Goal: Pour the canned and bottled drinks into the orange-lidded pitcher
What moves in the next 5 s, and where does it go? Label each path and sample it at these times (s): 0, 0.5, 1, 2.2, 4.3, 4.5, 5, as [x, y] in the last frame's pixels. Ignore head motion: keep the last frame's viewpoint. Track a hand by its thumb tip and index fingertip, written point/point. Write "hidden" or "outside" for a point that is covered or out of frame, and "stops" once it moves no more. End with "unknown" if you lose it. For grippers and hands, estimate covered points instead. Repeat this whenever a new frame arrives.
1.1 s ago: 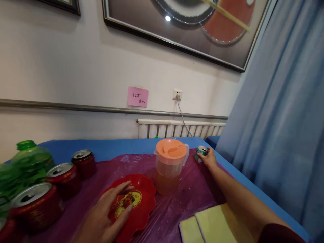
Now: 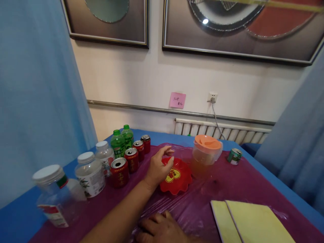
red can with gold lettering: [119, 172] [119, 172] [121, 167] [173, 164] [168, 168] [167, 169] [170, 168]
orange-lidded clear pitcher: [205, 157] [205, 157] [205, 157] [205, 157] [198, 146] [200, 155] [205, 158]
left hand: [171, 158]/[171, 148] [163, 158]/[164, 147] [126, 169]/[124, 158] [178, 163]/[175, 145] [171, 170]/[167, 154] [171, 172]/[167, 157] [173, 175]/[168, 158]
right hand: outside/[136, 239] outside/[135, 240] outside/[138, 226] [174, 171]/[183, 154] [214, 127]/[215, 138] [212, 131]/[215, 142] [210, 135]/[216, 145]

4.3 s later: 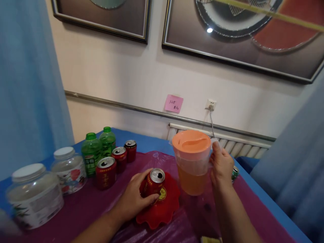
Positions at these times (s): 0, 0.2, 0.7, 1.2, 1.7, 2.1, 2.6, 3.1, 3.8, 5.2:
red can with gold lettering: [155, 184] [154, 184] [154, 186] [154, 188] [155, 190] stops
orange-lidded clear pitcher: [192, 163] [194, 175] [198, 180] [194, 184] [195, 187] [194, 189] stops
left hand: [156, 193]/[153, 171] [155, 196]/[153, 174] [157, 202]/[154, 176] [157, 204]/[156, 178] [160, 207]/[158, 180] [160, 210]/[159, 181] stops
right hand: [214, 144]/[214, 157] [211, 149]/[214, 162] [208, 153]/[215, 166] [204, 157]/[210, 167] [202, 159]/[210, 169] [201, 161]/[209, 170] [201, 161]/[208, 171] [201, 162]/[208, 171] stops

